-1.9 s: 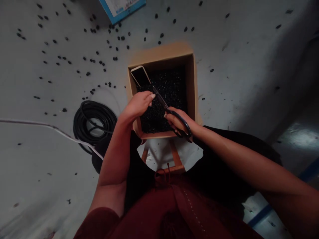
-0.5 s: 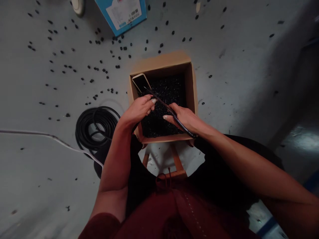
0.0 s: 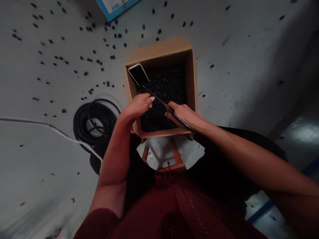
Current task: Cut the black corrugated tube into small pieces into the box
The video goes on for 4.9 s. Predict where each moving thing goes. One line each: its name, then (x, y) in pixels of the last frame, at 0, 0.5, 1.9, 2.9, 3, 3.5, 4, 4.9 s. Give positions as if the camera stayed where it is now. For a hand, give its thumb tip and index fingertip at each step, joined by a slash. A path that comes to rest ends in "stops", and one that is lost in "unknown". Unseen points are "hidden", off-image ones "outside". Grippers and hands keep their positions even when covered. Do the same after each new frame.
large black-handled scissors: (167, 108) (169, 114) (167, 100) (167, 112) (167, 111) (172, 99) (169, 100) (169, 103)
left hand: (154, 99)/(151, 107) (155, 105)/(150, 111) (152, 95)/(154, 94) (152, 107)/(152, 110) (152, 106)/(152, 108) (151, 98)/(153, 93) (149, 92)/(151, 90) (152, 98)/(156, 97)
right hand: (167, 114)/(168, 113) (168, 119)/(168, 117) (162, 112)/(166, 104) (166, 116)/(168, 115) (166, 116)/(168, 114) (166, 104)/(169, 101) (164, 107)/(167, 101) (164, 108)/(168, 106)

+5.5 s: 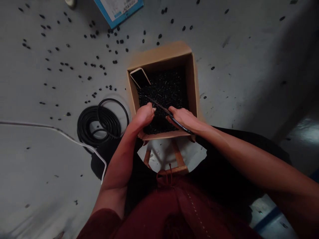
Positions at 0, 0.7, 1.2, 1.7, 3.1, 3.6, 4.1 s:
large black-handled scissors: (169, 114) (169, 117) (174, 129) hidden (179, 190) (180, 185) (177, 177)
coiled black corrugated tube: (107, 125) (106, 128) (95, 150) (64, 234) (84, 216) (91, 218) (95, 211)
left hand: (154, 110)/(154, 111) (153, 113)/(151, 113) (139, 117)/(140, 114) (118, 211)/(125, 188) (163, 188)/(166, 175) (166, 186)/(169, 175) (165, 178)/(166, 169)
right hand: (168, 118)/(170, 116) (169, 120)/(170, 118) (173, 135)/(176, 131) unknown

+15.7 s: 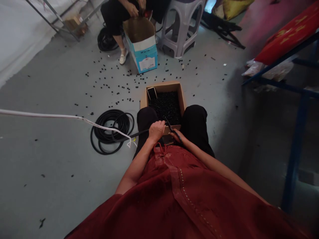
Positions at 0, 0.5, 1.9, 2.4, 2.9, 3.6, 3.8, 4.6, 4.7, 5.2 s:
large black-handled scissors: (171, 129) (174, 126) (170, 90) (167, 84) (170, 74) (166, 71) (165, 75) (168, 80) (168, 81) (170, 90)
coiled black corrugated tube: (119, 131) (119, 131) (123, 107) (130, 100) (134, 89) (132, 88) (131, 88) (136, 85) (136, 86) (134, 92)
right hand: (169, 133)/(171, 134) (170, 129)/(171, 132) (164, 92)/(167, 92) (161, 86)/(163, 86) (164, 75)/(167, 77) (163, 73)/(163, 75) (162, 79)/(163, 78) (163, 84)/(165, 82) (164, 84)/(166, 83) (169, 93)/(169, 93)

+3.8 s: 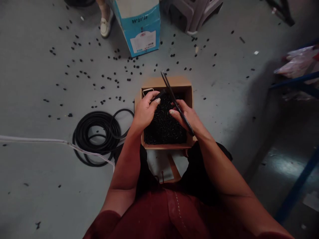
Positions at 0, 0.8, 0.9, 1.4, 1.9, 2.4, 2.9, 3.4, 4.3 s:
large black-handled scissors: (175, 103) (180, 111) (180, 112) (180, 121) (182, 124) (187, 117) (185, 119) (184, 120) (182, 122)
coiled black corrugated tube: (107, 136) (117, 132) (117, 132) (116, 134) (118, 138) (118, 136) (121, 136) stops
left hand: (158, 100)/(162, 94) (167, 102)/(170, 98) (168, 103)/(171, 100) (170, 112)/(172, 112) (170, 117)/(173, 115) (169, 107)/(172, 107) (172, 109)/(173, 104) (173, 111)/(176, 108) (173, 113)/(170, 120)
right hand: (171, 113)/(172, 105) (172, 122)/(174, 108) (173, 121)/(175, 111) (179, 127)/(178, 125) (180, 129)/(180, 129) (180, 123)/(181, 118) (178, 128)/(181, 118) (177, 129)/(181, 120) (184, 128)/(182, 127)

